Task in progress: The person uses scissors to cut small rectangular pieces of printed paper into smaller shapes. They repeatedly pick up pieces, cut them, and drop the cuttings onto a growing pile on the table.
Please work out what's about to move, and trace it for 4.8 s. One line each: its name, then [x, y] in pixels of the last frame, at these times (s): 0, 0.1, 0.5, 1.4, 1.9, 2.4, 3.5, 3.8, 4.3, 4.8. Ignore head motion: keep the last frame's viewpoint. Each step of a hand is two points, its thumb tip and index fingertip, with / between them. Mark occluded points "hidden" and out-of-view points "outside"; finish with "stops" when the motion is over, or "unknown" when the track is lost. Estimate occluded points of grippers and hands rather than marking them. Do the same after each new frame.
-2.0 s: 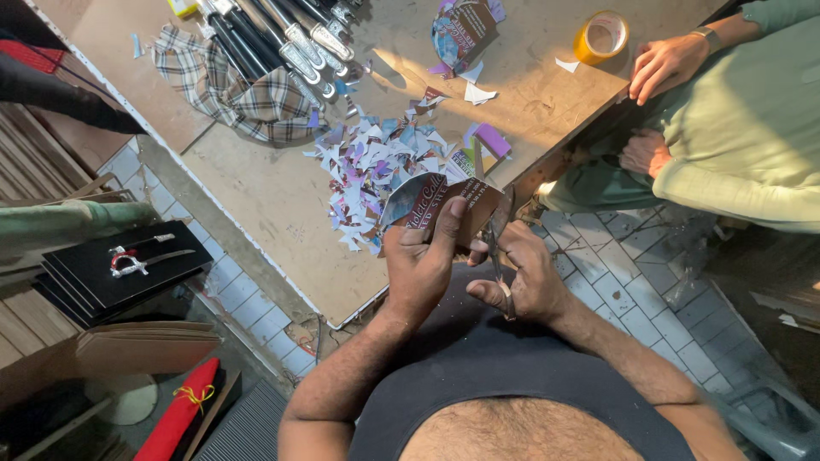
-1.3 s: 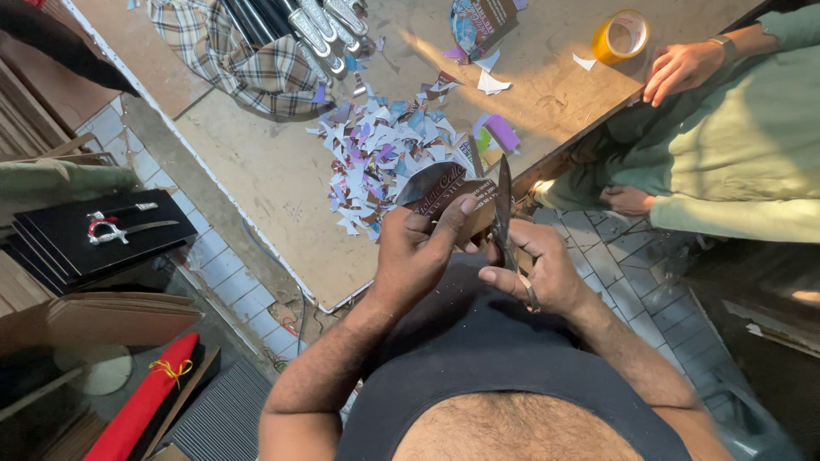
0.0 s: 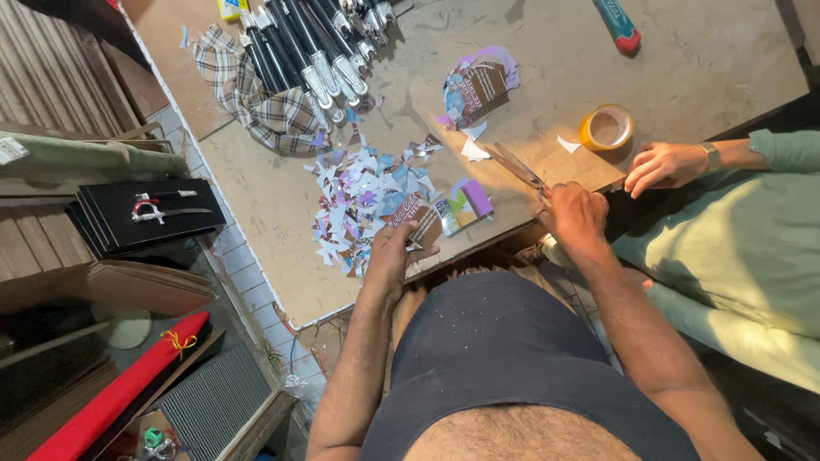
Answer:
brown and blue printed paper piece: [415, 220] [423, 215] [471, 133] hidden hidden hidden hidden hidden hidden hidden
stack of brown printed paper pieces: [477, 90] [477, 90] [477, 90] [485, 121] [496, 110] [512, 97] [506, 97] [511, 116] [514, 107] [514, 107]
stack of purple and green printed papers: [461, 206] [461, 206] [461, 206] [461, 206] [461, 206] [461, 206] [461, 206] [461, 206] [461, 206] [449, 217]
left hand: [415, 220]/[426, 223] [421, 213]/[434, 218] [467, 179]/[459, 166] [478, 144]/[471, 111] [483, 132]/[477, 103] [490, 124]/[490, 82] [485, 125]/[485, 85] [479, 151]/[461, 119] [434, 234]/[421, 224] [430, 234]/[419, 222]
right hand: [536, 210]/[547, 197] [548, 189]/[552, 174] [488, 138]/[484, 123] [493, 142]/[483, 108] [505, 131]/[495, 105] [510, 118]/[529, 70] [517, 129]/[514, 89] [517, 115]/[533, 83] [477, 215]/[480, 188] [456, 218]/[466, 196]

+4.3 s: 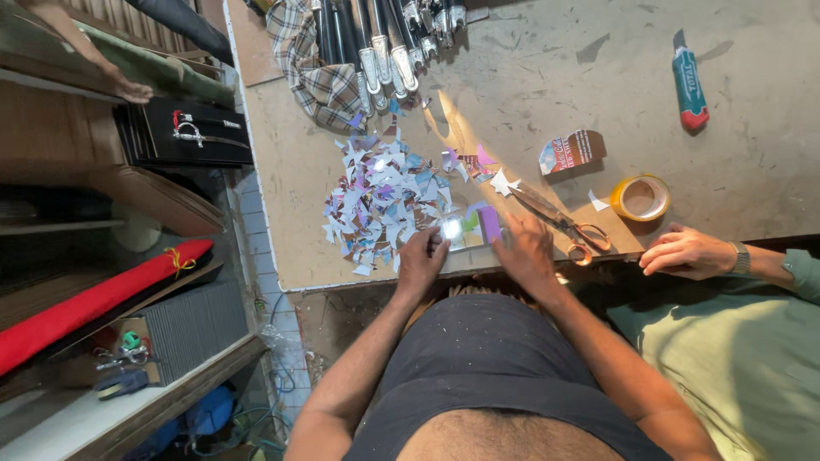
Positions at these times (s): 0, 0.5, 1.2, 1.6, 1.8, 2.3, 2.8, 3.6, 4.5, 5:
left hand: [447, 243]/[437, 230] [443, 242]/[435, 227] [449, 235]/[451, 209] [454, 241]/[463, 217] [452, 240]/[462, 216] [465, 230]/[470, 202] [472, 225]/[468, 195] stops
right hand: [495, 238]/[506, 212] [474, 235]/[490, 215] [469, 242]/[497, 210] [484, 244]/[487, 215] [485, 243]/[495, 215] [502, 231]/[513, 208] [494, 239]/[511, 219] [499, 229]/[508, 218] [480, 230]/[502, 207] [497, 222]/[506, 213]

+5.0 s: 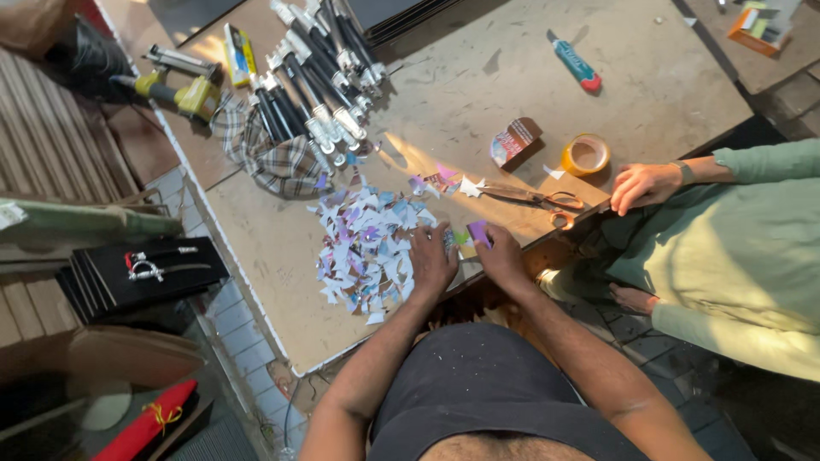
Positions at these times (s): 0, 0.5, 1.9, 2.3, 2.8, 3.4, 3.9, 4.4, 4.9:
large metal scissors: [536, 199] [536, 199] [503, 254] [467, 264] [461, 264] [460, 279] [455, 247] [463, 244] [451, 276]
stack of purple and green printed papers: [468, 239] [454, 238] [443, 251] stops
purple and green printed paper piece: hidden hidden [424, 255] [443, 258] [439, 268] [431, 294] [428, 269] [416, 269] [419, 251]
left hand: [456, 247]/[445, 221] [450, 244]/[451, 231] [403, 242]/[414, 243] [423, 244]/[432, 240] [423, 250]/[430, 247] [428, 271]/[435, 281] [400, 255]/[414, 254] [413, 269]/[422, 287] [414, 252]/[421, 287]
right hand: [475, 239]/[480, 229] [475, 246]/[467, 232] [508, 289]/[507, 288] [448, 321]/[445, 295] [452, 312]/[450, 301] [466, 318]/[458, 300] [449, 302]/[449, 290] [452, 303]/[460, 294] [437, 334]/[445, 295]

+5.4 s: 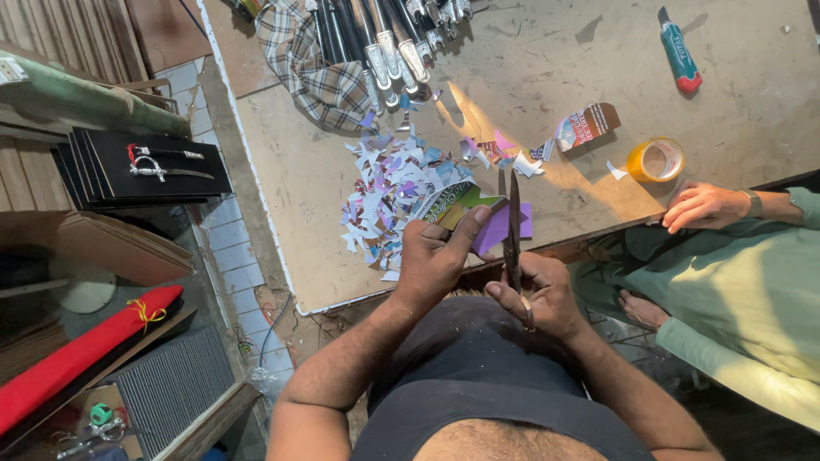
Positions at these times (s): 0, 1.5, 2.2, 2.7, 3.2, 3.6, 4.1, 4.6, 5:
large metal scissors: [514, 243] [538, 181] [558, 168] [561, 179] stops
stack of purple and green printed papers: [521, 220] [521, 220] [523, 193] [516, 208] [513, 213] [511, 221] [524, 213] [523, 206] [517, 206]
purple and green printed paper piece: [466, 214] [479, 183] [597, 113] stops
left hand: [482, 215]/[491, 223] [475, 196]/[479, 207] [487, 216]/[474, 206] [486, 221]/[473, 210] [488, 222]/[475, 210] [490, 226]/[478, 212] [496, 220]/[503, 200] [503, 223]/[506, 206] [493, 173]/[493, 163]
right hand: [490, 290]/[495, 274] [535, 208]/[540, 194] [571, 179]/[579, 168] [518, 233]/[533, 210] [519, 230]/[533, 212] [521, 222]/[529, 209] [530, 218]/[529, 207] [527, 223]/[520, 208] [503, 198]/[511, 179]

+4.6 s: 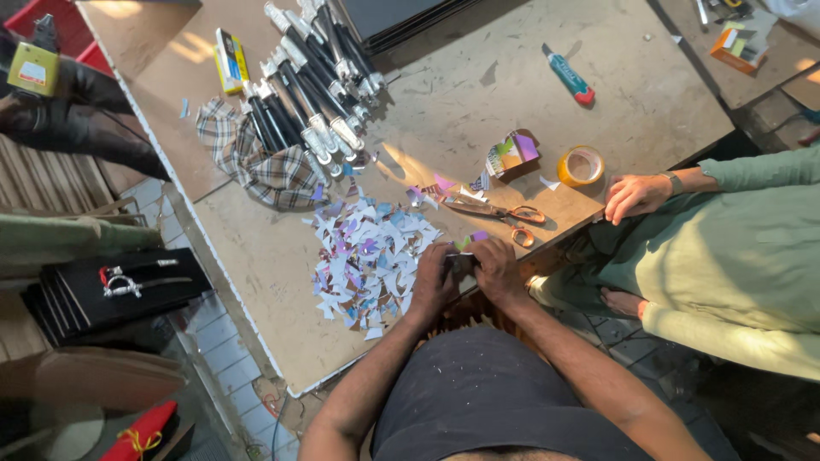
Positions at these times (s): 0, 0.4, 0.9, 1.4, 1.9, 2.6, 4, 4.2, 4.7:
large metal scissors: [500, 214] [500, 214] [493, 199] [487, 199] [526, 225] [471, 293] [446, 281] [454, 266] [462, 256]
purple and green printed paper piece: hidden [476, 218] [478, 231] [464, 266] [446, 250] [424, 287] [381, 321] [378, 304] [389, 305]
left hand: [456, 264]/[454, 249] [430, 224]/[428, 215] [400, 218]/[403, 240] [402, 243]/[409, 241] [423, 246]/[431, 248] [436, 274]/[433, 276] [411, 288]/[421, 295] [399, 289]/[409, 284] [428, 316]/[436, 312]
right hand: [479, 259]/[468, 247] [446, 244]/[449, 225] [511, 213]/[511, 199] [512, 214]/[514, 208] [509, 279]/[510, 276] [460, 358]/[449, 312] [458, 327]/[463, 326] [454, 328]/[453, 314] [462, 321]/[466, 311]

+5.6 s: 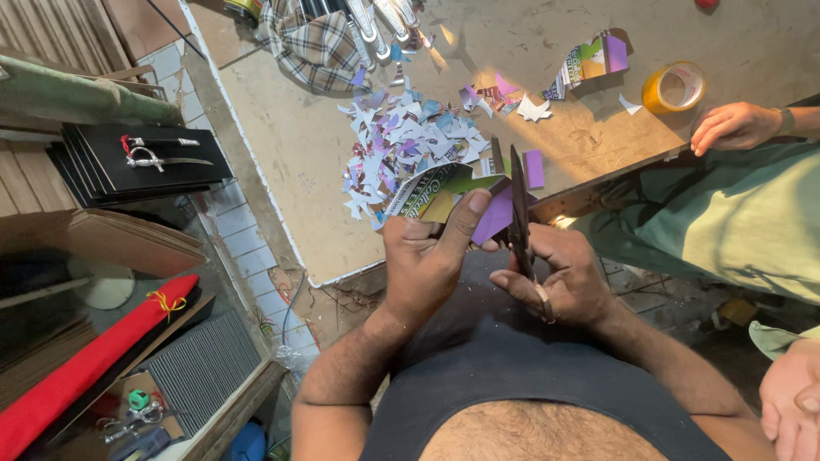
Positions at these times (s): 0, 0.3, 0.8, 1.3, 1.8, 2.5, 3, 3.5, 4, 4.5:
large metal scissors: [520, 230] [525, 229] [517, 228] [531, 159] [569, 107] stops
stack of purple and green printed papers: [515, 172] [515, 172] [515, 172] [515, 172] [515, 172] [515, 172] [517, 151] [512, 158] [509, 161] [505, 161]
purple and green printed paper piece: [459, 201] [465, 200] [468, 201] [438, 183] [442, 170] [600, 42] stops
left hand: [480, 202]/[492, 200] [488, 208]/[497, 213] [483, 212]/[481, 232] [423, 188]/[426, 195] [417, 171]/[423, 170] [443, 191]/[432, 180] [476, 172]/[464, 168] [459, 172]/[449, 173] stops
right hand: [492, 285]/[498, 255] [509, 289]/[527, 266] [510, 282]/[528, 263] [516, 206]/[540, 196] [503, 155]/[507, 142] [576, 92]/[596, 58] [518, 175]/[529, 150] [502, 175]/[512, 152] [503, 178]/[508, 156] [495, 162]/[503, 146]

